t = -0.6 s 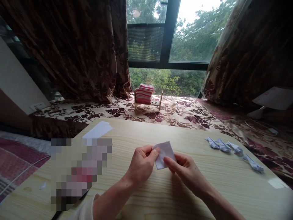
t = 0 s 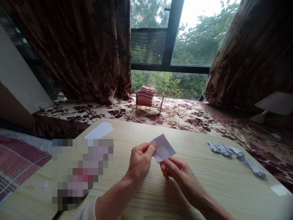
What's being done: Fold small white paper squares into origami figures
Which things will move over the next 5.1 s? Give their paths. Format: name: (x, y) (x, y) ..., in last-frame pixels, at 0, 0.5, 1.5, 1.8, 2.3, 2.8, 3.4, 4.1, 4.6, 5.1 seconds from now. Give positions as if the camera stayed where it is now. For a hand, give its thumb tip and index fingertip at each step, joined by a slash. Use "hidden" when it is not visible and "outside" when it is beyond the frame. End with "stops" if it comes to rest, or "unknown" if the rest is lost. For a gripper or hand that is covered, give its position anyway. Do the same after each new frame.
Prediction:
small folded white paper: (162, 149) (166, 152) (163, 151) (167, 157) (176, 162) (168, 151) (167, 150) (166, 150) (165, 149) (166, 153)
left hand: (157, 143)/(157, 154) (159, 144)/(157, 155) (158, 147)/(159, 156) (161, 150)/(163, 162) (175, 163)/(172, 176) (167, 159)/(173, 166) (166, 158)/(164, 167) (163, 155)/(162, 162) (165, 156)/(164, 163) (164, 159)/(165, 167)
right hand: (164, 158)/(163, 170) (158, 161)/(166, 180) (167, 154)/(168, 167) (181, 146)/(172, 150) (178, 150)/(176, 155) (171, 153)/(170, 161) (166, 157)/(167, 165) (166, 158)/(169, 166) (174, 150)/(172, 160) (169, 157)/(169, 163)

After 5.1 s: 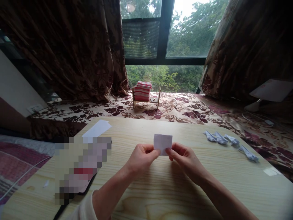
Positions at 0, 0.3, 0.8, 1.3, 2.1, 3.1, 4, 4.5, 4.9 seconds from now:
small folded white paper: (163, 145) (162, 149) (166, 152) (166, 155) (166, 159) (166, 154) (164, 153) (165, 153) (165, 151)
left hand: (161, 151)/(162, 158) (162, 150)/(163, 158) (164, 152)/(168, 161) (164, 153)/(168, 158) (168, 154)/(169, 162) (157, 153)/(160, 156) (162, 146)/(163, 154) (164, 146)/(165, 155) (163, 147)/(166, 154)
right hand: (166, 148)/(166, 154) (166, 149)/(164, 152) (167, 151)/(163, 147) (169, 154)/(161, 153) (167, 153)/(161, 152) (168, 156)/(161, 156) (170, 154)/(165, 156) (170, 152)/(171, 161) (168, 151)/(165, 146)

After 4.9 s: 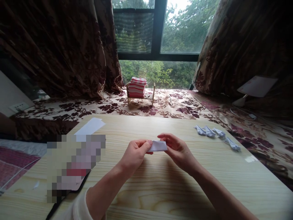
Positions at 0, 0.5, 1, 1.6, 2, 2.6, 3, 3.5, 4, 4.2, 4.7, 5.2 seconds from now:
left hand: (155, 142)/(158, 150) (153, 141)/(157, 146) (154, 143)/(160, 146) (154, 145)/(159, 148) (157, 149)/(160, 155) (159, 143)/(162, 147) (158, 143)/(161, 149) (151, 139)/(150, 132) (154, 142)/(155, 148) (153, 142)/(153, 149) (153, 143)/(151, 150) (154, 142)/(154, 145)
right hand: (160, 147)/(158, 141) (162, 141)/(160, 141) (158, 142)/(157, 143) (158, 143)/(158, 146) (158, 145)/(158, 144) (161, 142)/(161, 144) (161, 143)/(160, 145) (161, 143)/(160, 147) (162, 146)/(162, 146) (163, 146)/(162, 145) (161, 144)/(161, 138) (161, 144)/(160, 148)

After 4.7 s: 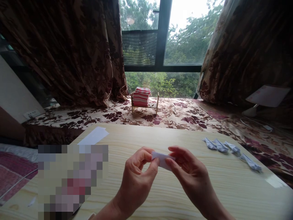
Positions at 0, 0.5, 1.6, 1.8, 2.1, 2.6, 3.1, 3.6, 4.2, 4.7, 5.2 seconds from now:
small folded white paper: (162, 161) (162, 159) (161, 162) (163, 160) (163, 163) (158, 154) (162, 156) (161, 156) (155, 155) (162, 159) (165, 158)
left hand: (159, 159)/(157, 167) (160, 158)/(160, 160) (160, 165)/(162, 173) (159, 162)/(160, 172) (159, 164)/(155, 177) (156, 156)/(155, 166) (159, 160)/(158, 170) (161, 160)/(162, 167) (153, 158)/(152, 167) (160, 163)/(158, 171) (155, 156)/(157, 161)
right hand: (168, 161)/(168, 153) (167, 161)/(167, 165) (165, 160)/(166, 165) (162, 164)/(163, 168) (160, 165)/(165, 173) (167, 156)/(166, 161) (164, 159)/(165, 167) (163, 161)/(162, 166) (175, 150)/(175, 156) (161, 162)/(161, 168) (166, 161)/(166, 166)

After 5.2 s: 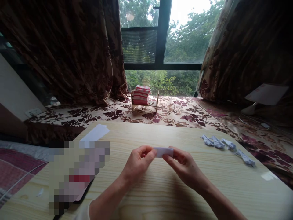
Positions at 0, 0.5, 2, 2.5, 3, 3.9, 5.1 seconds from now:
small folded white paper: (163, 152) (161, 162) (161, 152) (159, 153) (162, 160) (151, 152) (161, 148)
left hand: (154, 150)/(156, 155) (161, 161)/(160, 171) (159, 156)/(160, 162) (157, 157)/(156, 167) (160, 162)/(160, 169) (151, 150)/(154, 159) (159, 152)/(160, 161)
right hand: (164, 155)/(164, 160) (162, 157)/(166, 169) (164, 154)/(164, 160) (162, 156)/(161, 159) (163, 154)/(163, 158) (174, 145)/(172, 149) (170, 146)/(171, 151)

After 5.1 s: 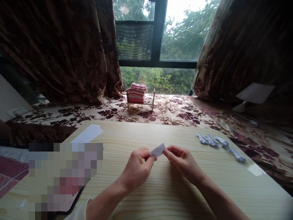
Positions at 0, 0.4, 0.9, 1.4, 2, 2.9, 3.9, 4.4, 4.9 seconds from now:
small folded white paper: (157, 151) (156, 155) (155, 157) (153, 158) (151, 160) (151, 160) (151, 160) stops
left hand: (155, 155)/(156, 164) (154, 160)/(155, 167) (153, 151)/(160, 161) (151, 150)/(158, 159) (150, 153)/(158, 159) (152, 154)/(158, 159) (154, 153)/(159, 158) (154, 153)/(159, 158) (152, 151)/(158, 157)
right hand: (167, 148)/(167, 153) (163, 154)/(161, 146) (162, 158)/(158, 149) (163, 159)/(154, 152) (163, 161)/(154, 153) (164, 162)/(153, 157) stops

